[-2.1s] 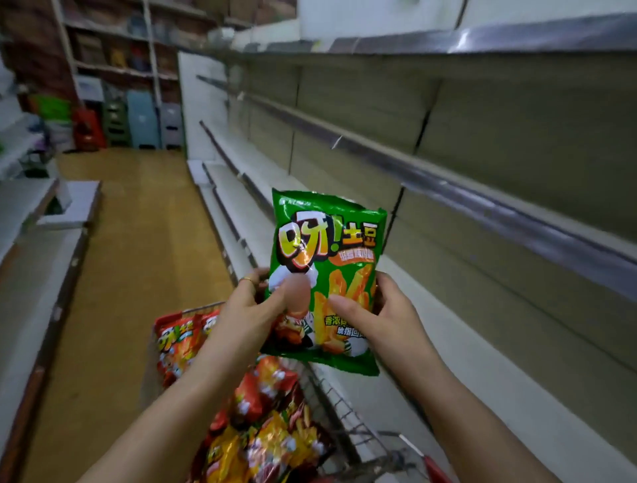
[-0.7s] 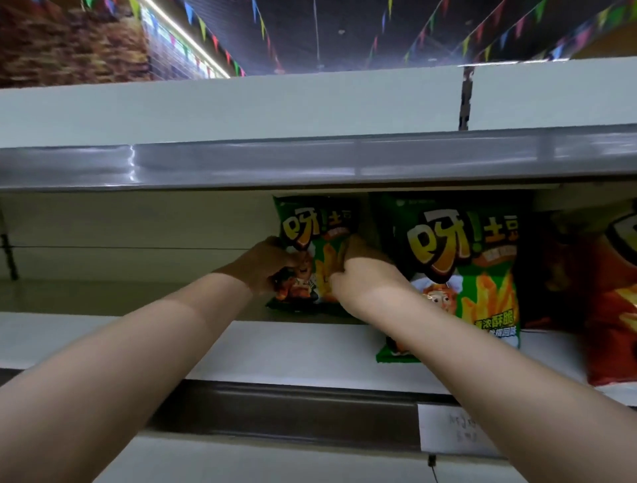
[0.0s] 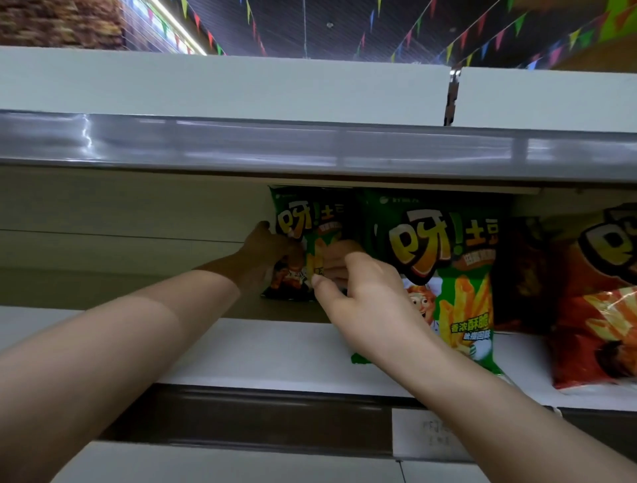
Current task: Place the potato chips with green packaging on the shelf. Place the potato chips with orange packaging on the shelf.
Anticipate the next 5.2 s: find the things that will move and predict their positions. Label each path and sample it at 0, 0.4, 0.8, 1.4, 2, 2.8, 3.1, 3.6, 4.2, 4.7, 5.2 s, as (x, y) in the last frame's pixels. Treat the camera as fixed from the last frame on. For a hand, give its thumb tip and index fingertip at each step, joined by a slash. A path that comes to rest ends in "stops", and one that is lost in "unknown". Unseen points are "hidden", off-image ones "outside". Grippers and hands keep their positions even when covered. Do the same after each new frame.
green chip bag: (307, 244) (319, 248) (319, 248) hidden hidden hidden hidden hidden hidden hidden hidden
green chip bag: (431, 276) (431, 276) (431, 285) (306, 262) (304, 257) (308, 257) (310, 259) (331, 266) hidden hidden hidden
left hand: (298, 243)/(270, 224) (427, 276)/(370, 262) (397, 282)/(353, 261) (274, 267)/(268, 246) (281, 258)/(282, 251) (290, 251)/(281, 256) (291, 261)/(284, 252) (303, 310)/(270, 279) unknown
right hand: (311, 265)/(326, 278) (454, 255)/(460, 238) (424, 285)/(461, 264) (314, 271)/(335, 272) (340, 278)/(347, 239) (384, 281)/(397, 214) (374, 281)/(392, 207) (309, 296)/(306, 265) unknown

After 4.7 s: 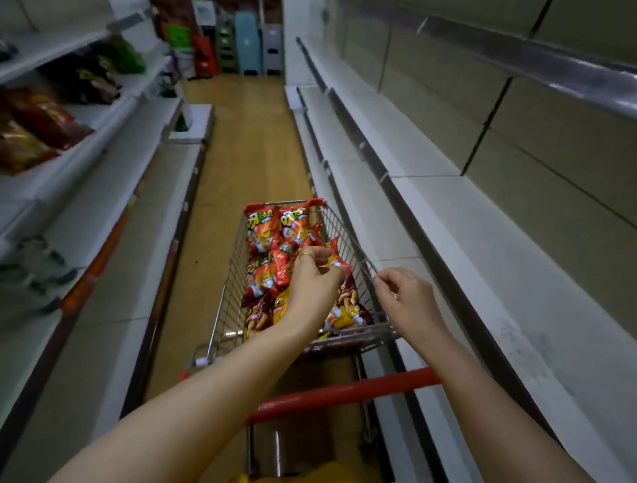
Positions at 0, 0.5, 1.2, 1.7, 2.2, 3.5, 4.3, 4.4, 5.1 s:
shopping cart with red handle: (299, 294) (308, 302) (300, 258) (293, 216) (292, 196) (299, 211) stops
orange chip bag: (282, 267) (282, 267) (282, 267) (282, 267) (282, 267) (282, 267) (284, 185) (287, 179) (325, 106)
left hand: (341, 264)/(333, 250) (299, 377)/(280, 371) (297, 313)/(279, 317) (288, 241)/(271, 246) (286, 208)/(270, 214) (270, 158)/(272, 158) (267, 185)/(269, 184) (269, 179)/(271, 183) (321, 103)/(317, 103)
right hand: (377, 276)/(370, 280) (376, 366)/(380, 370) (348, 302)/(357, 306) (329, 236)/(339, 246) (321, 205)/(331, 215) (299, 162)/(299, 169) (283, 184)/(293, 183) (287, 178)/(294, 177) (332, 108)/(333, 111)

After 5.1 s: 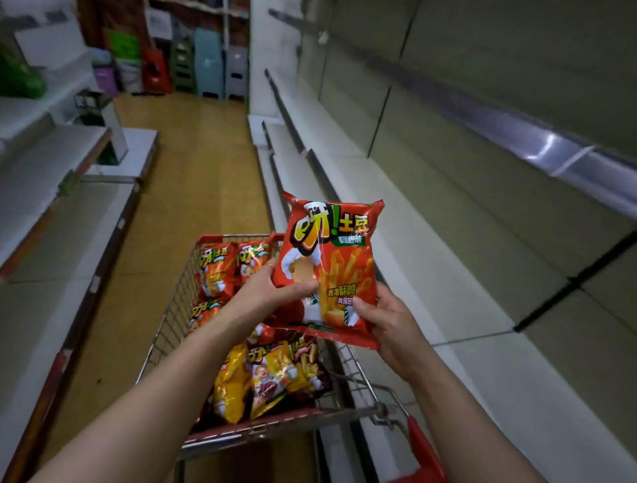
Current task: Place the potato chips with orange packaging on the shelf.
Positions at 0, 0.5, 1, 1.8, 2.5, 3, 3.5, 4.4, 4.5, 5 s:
orange chip bag: (327, 269) (540, 335) hidden hidden hidden hidden hidden hidden hidden hidden
left hand: (328, 289)/(314, 268) outside/(588, 368) unknown
right hand: (351, 296)/(345, 280) outside unknown

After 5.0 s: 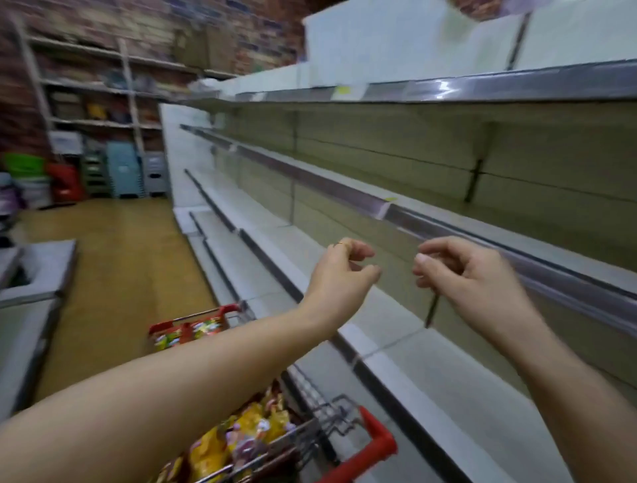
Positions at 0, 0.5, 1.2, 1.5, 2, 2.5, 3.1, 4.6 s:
orange chip bag: hidden (188, 355) (222, 375) (225, 371) (222, 305) (259, 224) outside outside
left hand: (364, 267)/(361, 256) (179, 313)/(177, 308) (187, 374)/(185, 371) (188, 380)/(187, 377) (215, 301)/(201, 314) (265, 228)/(260, 224) outside outside
right hand: (397, 262)/(394, 258) (219, 313)/(222, 313) (217, 397)/(239, 379) (229, 390)/(241, 377) (236, 331)/(242, 318) (284, 251)/(294, 230) outside outside

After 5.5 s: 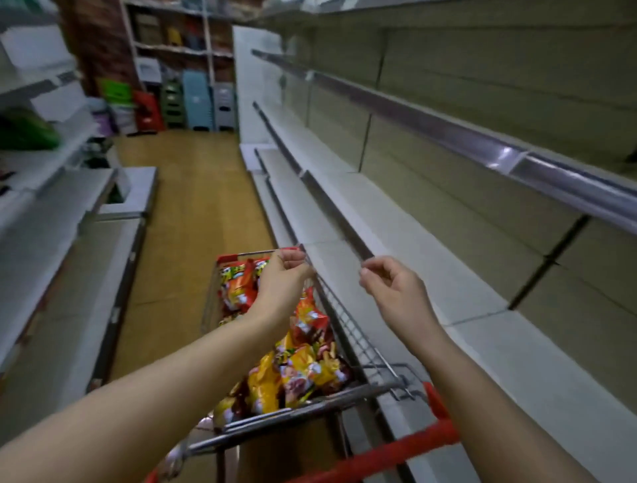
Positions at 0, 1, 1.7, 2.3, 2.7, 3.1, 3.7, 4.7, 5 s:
orange chip bag: (310, 319) (304, 314) (289, 288) (319, 218) (525, 197) hidden hidden hidden hidden
left hand: (311, 270)/(306, 257) (260, 327)/(259, 322) (272, 282)/(262, 304) (312, 217)/(312, 208) (562, 198)/(540, 181) unknown
right hand: (360, 270)/(358, 270) (304, 324)/(315, 303) (312, 289)/(308, 287) (338, 210)/(355, 204) (610, 206)/(584, 191) unknown

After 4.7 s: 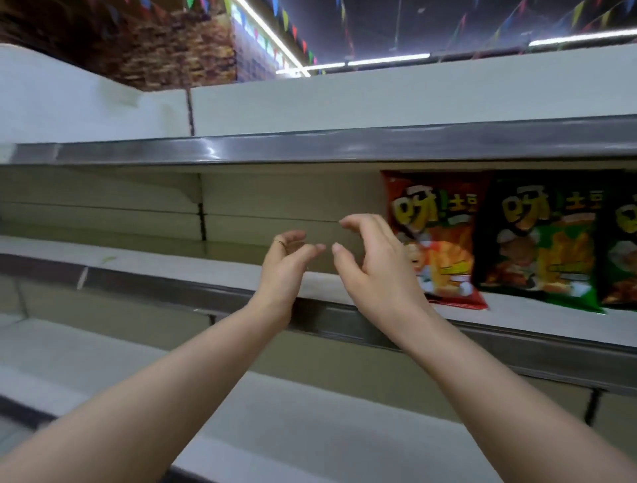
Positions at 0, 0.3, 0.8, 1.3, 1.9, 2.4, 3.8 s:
orange chip bag: outside outside outside outside outside outside (269, 233)
left hand: (319, 249)/(302, 237) (104, 320)/(91, 304) outside outside outside outside (276, 213)/(278, 231)
right hand: (327, 243)/(328, 220) (102, 288)/(100, 274) outside outside outside outside (294, 223)/(304, 243)

